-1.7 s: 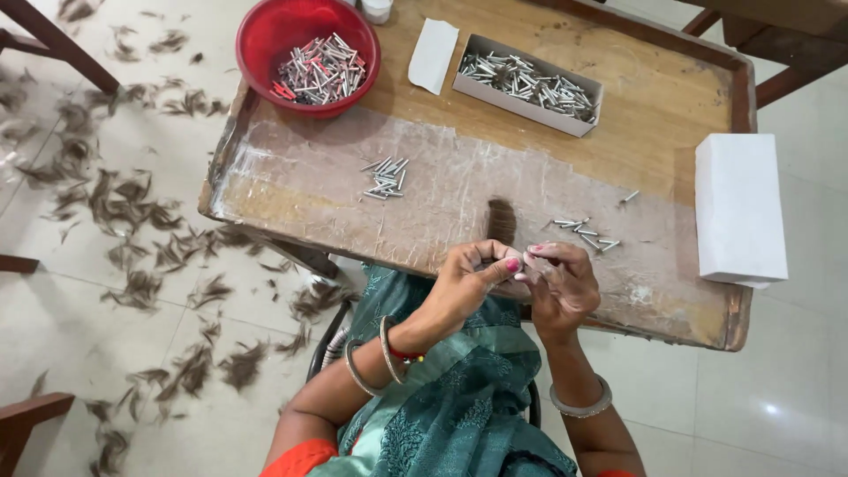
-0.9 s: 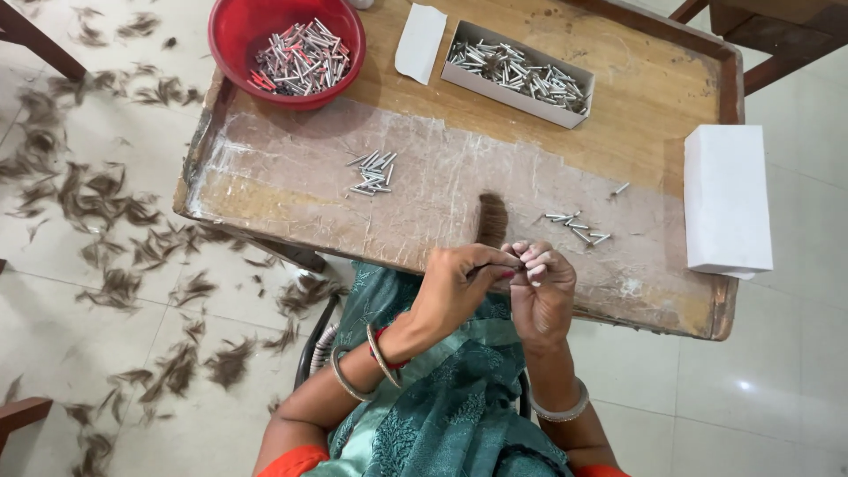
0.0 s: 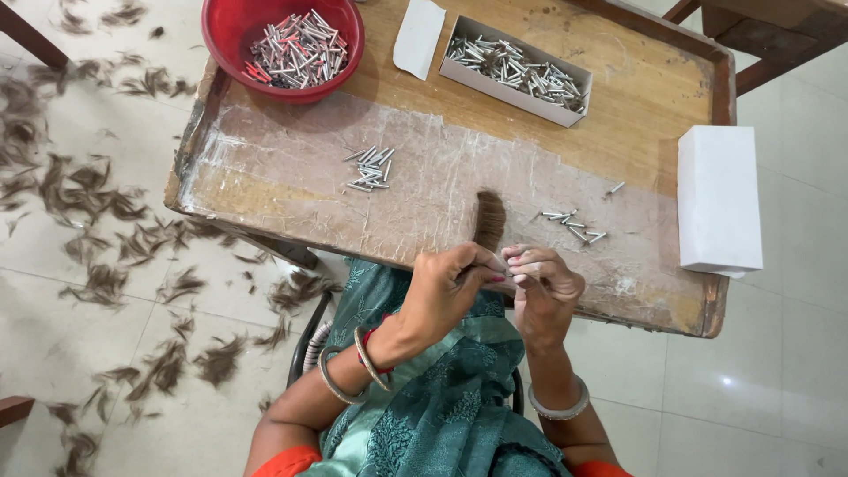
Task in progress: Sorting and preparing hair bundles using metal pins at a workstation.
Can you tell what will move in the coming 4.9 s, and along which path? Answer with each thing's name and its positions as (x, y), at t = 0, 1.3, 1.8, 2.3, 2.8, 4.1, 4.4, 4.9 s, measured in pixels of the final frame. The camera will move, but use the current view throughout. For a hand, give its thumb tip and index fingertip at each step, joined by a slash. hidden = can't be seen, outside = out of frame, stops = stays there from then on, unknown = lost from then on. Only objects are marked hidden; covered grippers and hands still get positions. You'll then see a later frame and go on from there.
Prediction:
small silver metal tube: (507, 273) (494, 250) (497, 256) (492, 247) (485, 241) (505, 270) (509, 291) (533, 311)
left hand: (489, 268)/(496, 264) (482, 249)/(468, 243) (487, 256)/(478, 248) (486, 249)/(473, 235) (473, 244)/(459, 229) (495, 274)/(497, 256) (503, 289)/(508, 284) (519, 310)/(525, 307)
right hand: (516, 272)/(518, 272) (531, 274)/(524, 243) (535, 265)/(510, 252) (514, 253)/(503, 244) (530, 213)/(534, 190) (532, 277)/(521, 269) (540, 296)/(530, 287) (551, 319)/(551, 318)

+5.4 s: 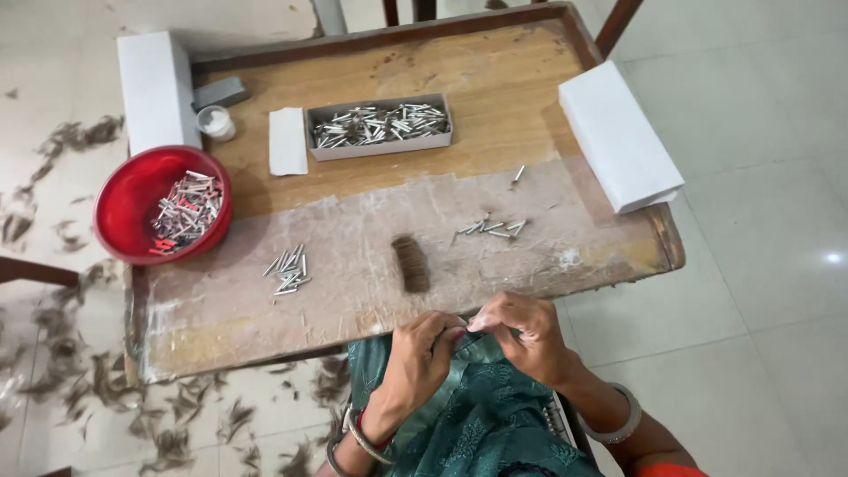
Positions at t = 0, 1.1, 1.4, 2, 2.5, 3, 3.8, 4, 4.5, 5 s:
small tuft of brown hair: hidden hidden hidden hidden (411, 286) (437, 285) (421, 289) (420, 283) (399, 285) (431, 289)
left hand: (454, 330)/(459, 325) (367, 295)/(378, 240) (328, 306)/(340, 246) (326, 298)/(340, 247) (405, 299)/(402, 276) (414, 312)/(407, 277) (412, 297)/(413, 294) (407, 289)/(405, 287) (397, 285)/(397, 285) (425, 286)/(433, 287)
right hand: (484, 321)/(476, 324) (454, 275)/(433, 231) (435, 296)/(443, 267) (423, 285)/(424, 277) (421, 288)/(423, 282) (439, 294)/(445, 290) (432, 298)/(430, 295) (427, 289)/(420, 279) (449, 271)/(449, 258) (434, 285)/(433, 288)

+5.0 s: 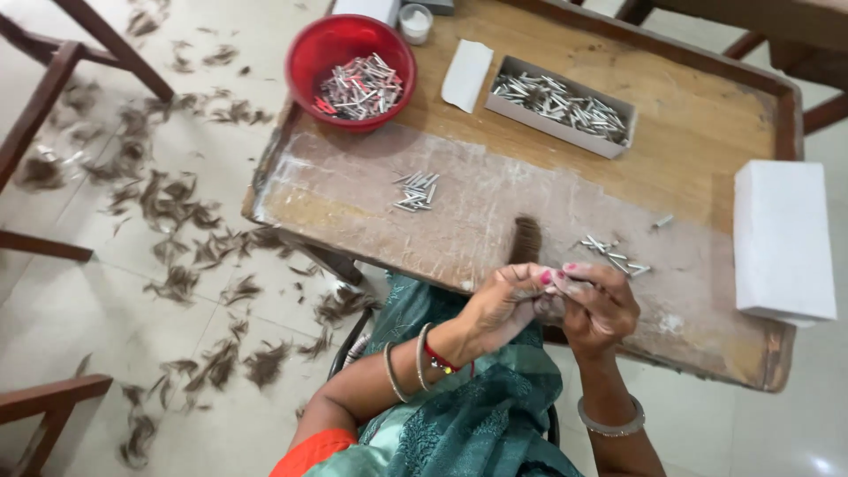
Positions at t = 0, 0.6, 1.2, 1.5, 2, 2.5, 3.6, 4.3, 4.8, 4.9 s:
small silver metal tube: hidden hidden (545, 265) (563, 274) (559, 280) (543, 265) (544, 275) (542, 283) (529, 280) (534, 285)
small tuft of brown hair: (551, 281) (611, 288) (561, 275) (565, 281) (557, 275) (550, 269) (505, 281) hidden hidden hidden
left hand: (543, 274)/(550, 280) (399, 168)/(398, 170) (523, 272)/(543, 263) (547, 295)/(570, 280) (553, 277)/(564, 277) (533, 262)/(538, 265) (528, 279)/(539, 270) (522, 280)/(537, 275) (518, 279)/(520, 276) (518, 278)/(523, 277)
right hand: (560, 279)/(560, 281) (613, 272)/(612, 277) (577, 277)/(574, 278) (571, 282)/(565, 273) (566, 291)/(556, 284) (548, 273)/(557, 259) (557, 283)/(560, 283) (553, 284)/(556, 285) (548, 282)/(544, 285) (550, 286)/(549, 285)

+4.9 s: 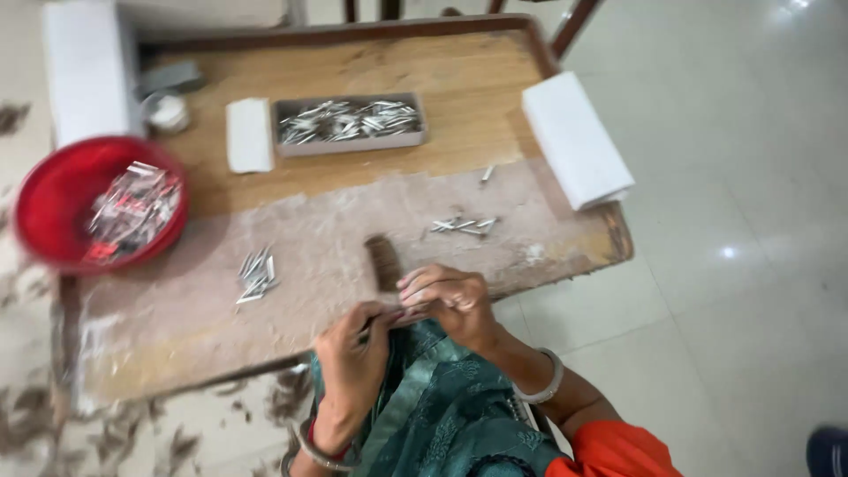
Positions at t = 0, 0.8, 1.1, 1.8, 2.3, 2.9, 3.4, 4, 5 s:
small silver metal tube: (398, 309) (393, 301) (394, 294) (403, 305) (412, 307) (412, 309) (416, 313) hidden hidden
left hand: (381, 310)/(385, 307) (388, 302)/(380, 297) (385, 297)/(372, 291) (393, 305)/(382, 303) (399, 310)/(399, 304) (399, 310)/(402, 305) (410, 316)/(416, 310) (330, 300)/(343, 244) (279, 311)/(299, 253)
right hand: (411, 301)/(408, 302) (411, 303)/(406, 295) (410, 306)/(398, 271) (441, 307)/(416, 306) (442, 306)/(420, 305) (438, 311)/(421, 308) (433, 311)/(424, 310) (431, 279)/(407, 235) (386, 298)/(389, 289)

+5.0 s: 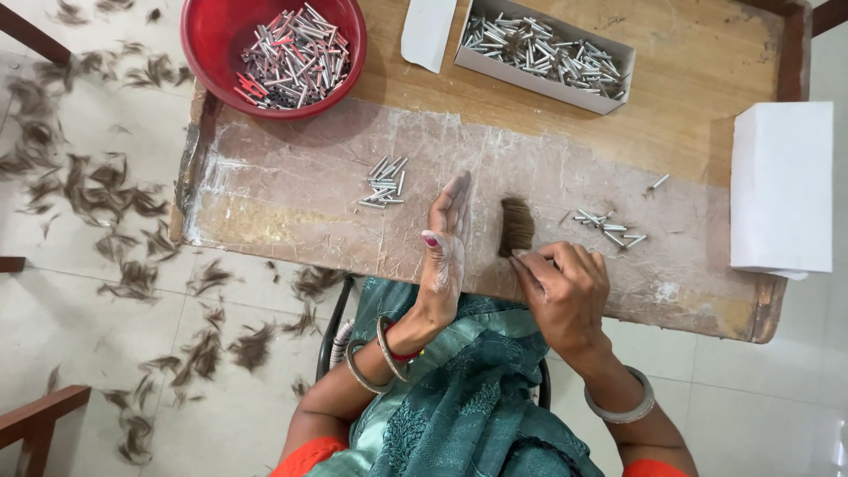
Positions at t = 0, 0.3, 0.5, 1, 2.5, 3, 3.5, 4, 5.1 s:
small tuft of brown hair: hidden hidden (506, 254) (520, 268) (501, 256) (520, 275) (568, 275) (578, 263) (552, 275)
left hand: (428, 237)/(454, 177) (501, 258)/(507, 229) (495, 268)/(506, 245) (496, 275)/(503, 250) (496, 250)/(498, 251) (511, 265)/(518, 270) (395, 218)/(404, 212) (366, 218)/(369, 214) (534, 309)/(555, 289)
right hand: (514, 263)/(522, 256) (512, 261)/(521, 257) (511, 263)/(519, 257) (524, 275)/(532, 269) (549, 252)/(553, 240) (525, 275)/(532, 277) (569, 258)/(570, 260) (584, 256)/(578, 255) (557, 285)/(550, 263)

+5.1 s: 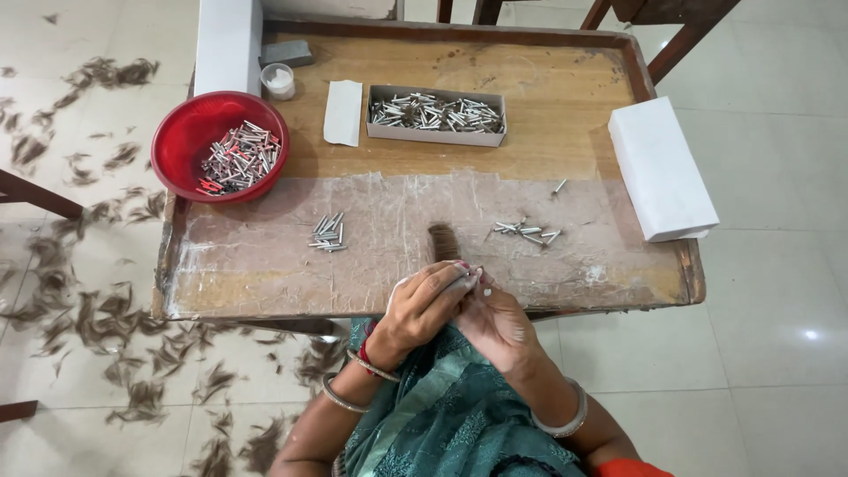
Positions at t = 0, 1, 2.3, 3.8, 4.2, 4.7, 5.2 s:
small silver metal tube: (468, 276) (464, 274) (461, 285) (445, 265) (434, 268) (431, 277) (363, 303)
small tuft of brown hair: (480, 278) (467, 262) (466, 289) (456, 258) hidden hidden hidden
left hand: (462, 303)/(467, 279) (457, 271)/(461, 275) (440, 290)/(451, 280) (437, 271)/(430, 265) (427, 271)/(418, 269) (428, 280)/(418, 277) (359, 315)/(347, 314)
right hand: (485, 285)/(476, 269) (463, 268)/(467, 272) (477, 284)/(478, 282) (447, 276)/(444, 262) (456, 274)/(436, 259) (463, 279)/(440, 274) (402, 298)/(369, 272)

